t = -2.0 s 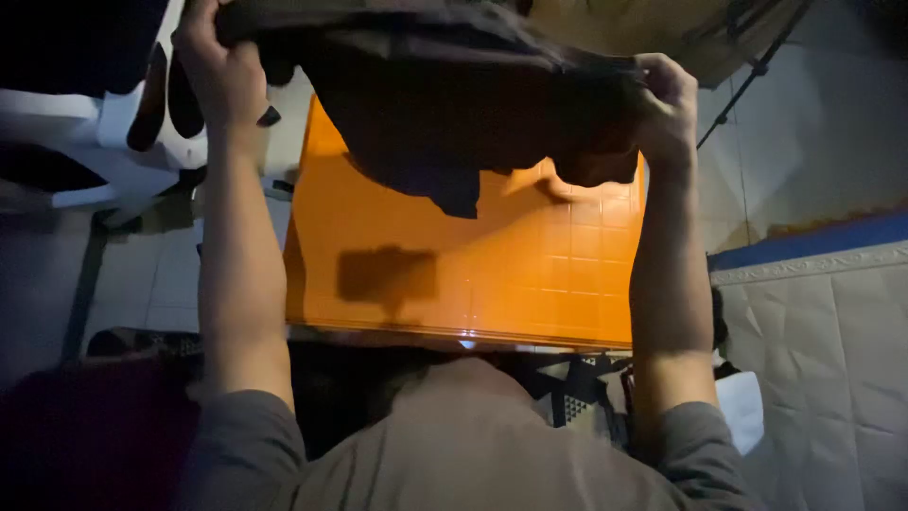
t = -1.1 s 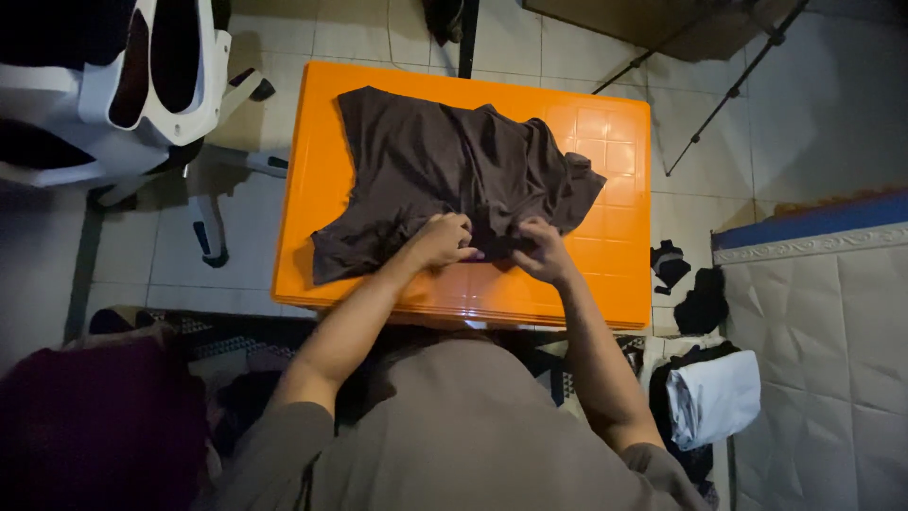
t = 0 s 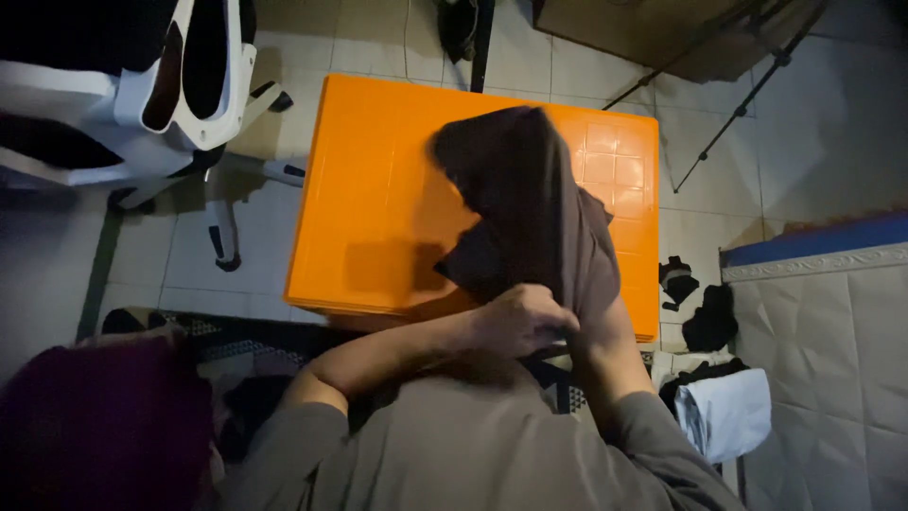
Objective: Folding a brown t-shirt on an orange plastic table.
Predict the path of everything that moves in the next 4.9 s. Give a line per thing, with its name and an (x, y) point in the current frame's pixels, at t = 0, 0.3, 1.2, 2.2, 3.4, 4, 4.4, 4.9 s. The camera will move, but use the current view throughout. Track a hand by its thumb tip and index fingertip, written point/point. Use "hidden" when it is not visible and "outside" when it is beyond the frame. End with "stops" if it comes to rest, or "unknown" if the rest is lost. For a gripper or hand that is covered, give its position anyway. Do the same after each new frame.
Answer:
brown t-shirt: (522, 206) (542, 200) (520, 211) (531, 168) (414, 173) (490, 183) (493, 214) (494, 200)
left hand: (563, 340)/(573, 330) (553, 337)/(569, 327) (507, 225)/(517, 221) (505, 183)/(504, 172) (315, 79)/(319, 78) (546, 253)/(536, 240) (533, 292)/(531, 270) (479, 176)/(475, 184)
right hand: (486, 219)/(478, 195) (510, 226)/(507, 203) (466, 163)/(493, 137) (541, 139)/(512, 131) (588, 214)/(592, 198) (490, 191)/(484, 176) (490, 216)/(487, 185) (496, 239)/(495, 229)

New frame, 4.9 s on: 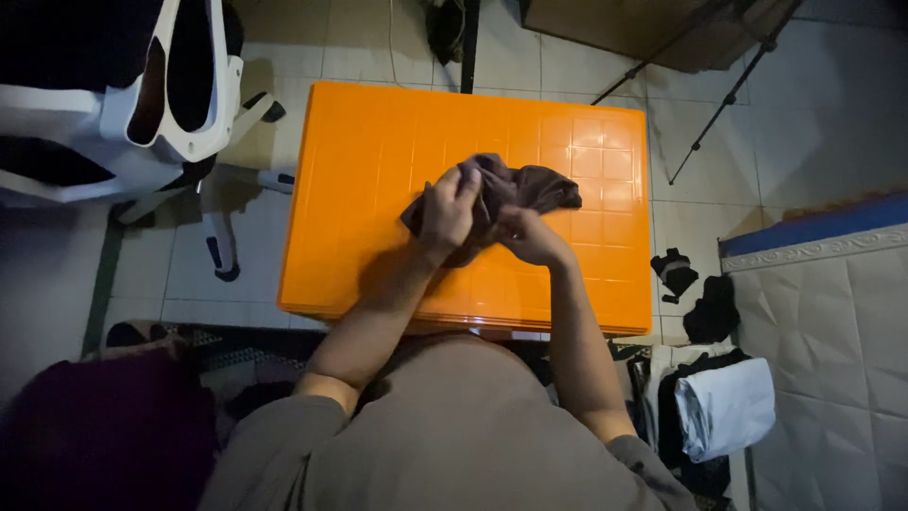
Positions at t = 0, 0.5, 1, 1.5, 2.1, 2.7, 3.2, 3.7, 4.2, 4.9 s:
brown t-shirt: (494, 199) (481, 211) (516, 229) (503, 253) (478, 255) (486, 198) (444, 196) (502, 216) (526, 261) (530, 206)
left hand: (478, 174)/(474, 183) (544, 245)/(531, 250) (554, 317)/(528, 309) (559, 347)/(527, 339) (409, 203)/(435, 211) (335, 166)/(324, 170) (365, 182)/(392, 163) (556, 283)/(555, 269) (534, 287)/(550, 274) (455, 226)/(453, 213)
right hand: (497, 238)/(496, 228) (496, 210)/(491, 196) (494, 240)/(487, 221) (485, 235)/(476, 212) (479, 249)/(468, 224) (653, 155)/(669, 108) (599, 194)/(611, 192) (460, 207)/(446, 167) (509, 219)/(433, 189) (604, 191)/(577, 152)

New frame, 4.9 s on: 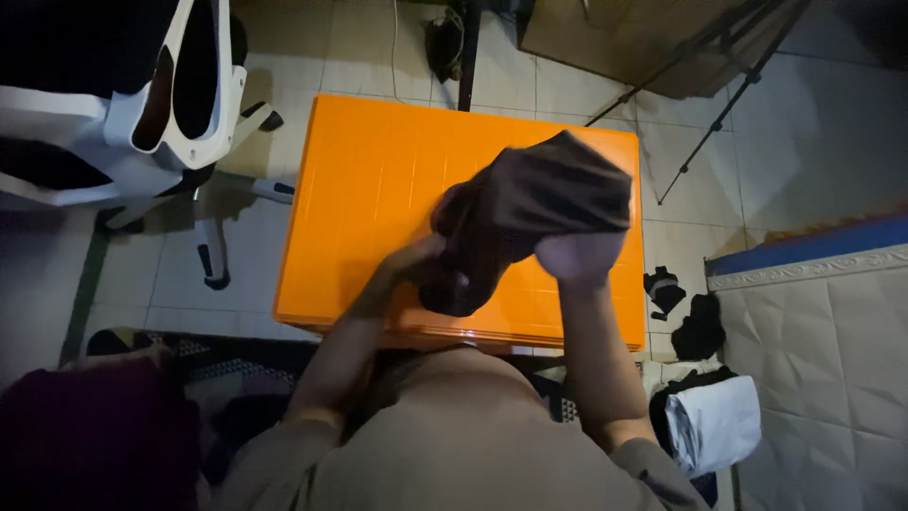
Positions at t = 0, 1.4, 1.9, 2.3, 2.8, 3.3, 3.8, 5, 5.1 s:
brown t-shirt: (518, 206) (462, 131) (473, 117) (483, 187) (479, 188) (466, 133) (446, 173) (402, 98) (409, 124)
left hand: (445, 227)/(443, 214) (366, 77)/(338, 13) (548, 218)/(528, 137) (452, 203)/(422, 169) (406, 137)/(405, 123) (416, 123)/(379, 83) (327, 107)/(321, 88) (396, 268)/(393, 260) (431, 288)/(426, 281)
right hand: (588, 188)/(562, 151) (579, 150)/(568, 133) (496, 168)/(505, 145) (561, 167)/(550, 162) (574, 109)/(564, 101) (564, 56)/(610, 51) (608, 151)/(610, 135) unknown

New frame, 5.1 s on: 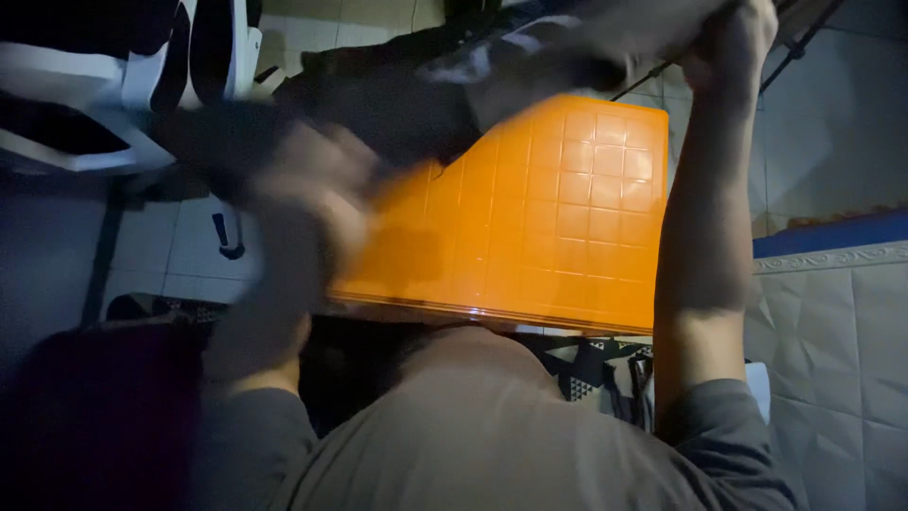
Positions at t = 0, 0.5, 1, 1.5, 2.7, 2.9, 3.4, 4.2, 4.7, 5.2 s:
brown t-shirt: (426, 92) (476, 171) (473, 163) (472, 164) (508, 191) (504, 182) (495, 202) (491, 160) (486, 172) (485, 170)
left hand: (441, 265)/(436, 257) (532, 296)/(538, 279) (395, 163)/(387, 143) (389, 169)/(359, 144) (371, 221)/(362, 218) (322, 194)/(318, 187) (244, 110)/(240, 87) (323, 202)/(310, 193) (346, 211)/(328, 218) (333, 203)/(325, 217)
right hand: outside (631, 183)/(635, 186) (489, 254)/(508, 226) (494, 245)/(509, 216) (643, 236)/(628, 235) (691, 239)/(673, 233) (726, 162)/(788, 154) (637, 240)/(636, 241) (608, 257)/(629, 261) (615, 260)/(625, 261)

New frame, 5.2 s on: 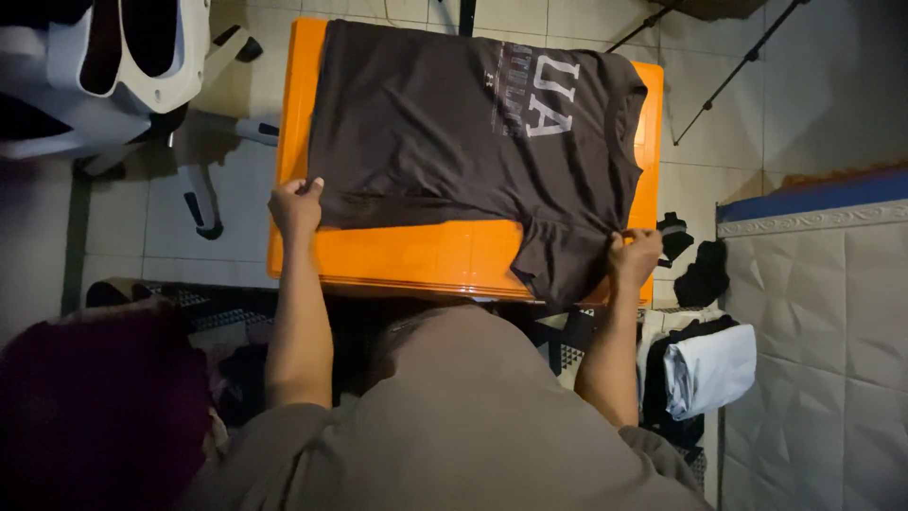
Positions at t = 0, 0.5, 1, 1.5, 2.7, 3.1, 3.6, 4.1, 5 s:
brown t-shirt: (480, 139) (475, 145) (477, 137) (481, 229) (474, 150) (470, 170) (469, 178) stops
left hand: (319, 179)/(311, 194) (309, 205)/(299, 203) (275, 184)/(281, 186) (108, 209)/(77, 179) (296, 208)/(287, 223) (305, 268)/(278, 276) (300, 274)/(274, 273) (341, 144)/(311, 137) (406, 141)/(386, 102)
right hand: (618, 233)/(628, 233) (643, 234)/(644, 233) (687, 222)/(683, 231) (827, 165)/(806, 142) (625, 241)/(632, 251) (623, 294)/(629, 305) (607, 303)/(610, 293) (586, 176)/(617, 170) (539, 158)/(556, 126)

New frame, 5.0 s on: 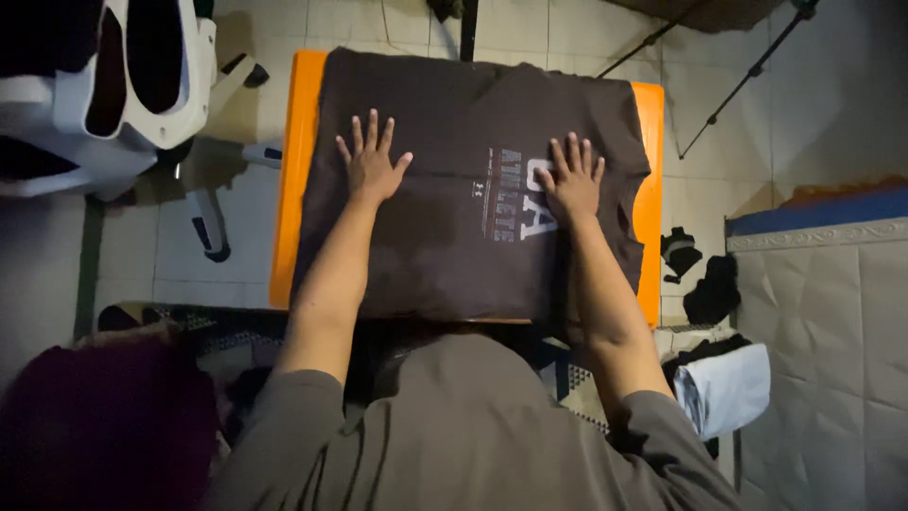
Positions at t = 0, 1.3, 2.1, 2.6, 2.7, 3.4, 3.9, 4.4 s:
left hand: (407, 155)/(387, 116) (404, 103)/(377, 67) (394, 107)/(360, 72) (417, 148)/(388, 111) (418, 147)/(390, 112) (419, 116)/(394, 78) (466, 96)/(444, 52) (423, 85)/(388, 46)
right hand: (541, 168)/(557, 137) (587, 162)/(620, 135) (587, 163)/(621, 136) (587, 141)/(624, 128) (569, 131)/(600, 110) (597, 118)/(637, 97) (521, 102)/(537, 66) (578, 104)/(603, 75)

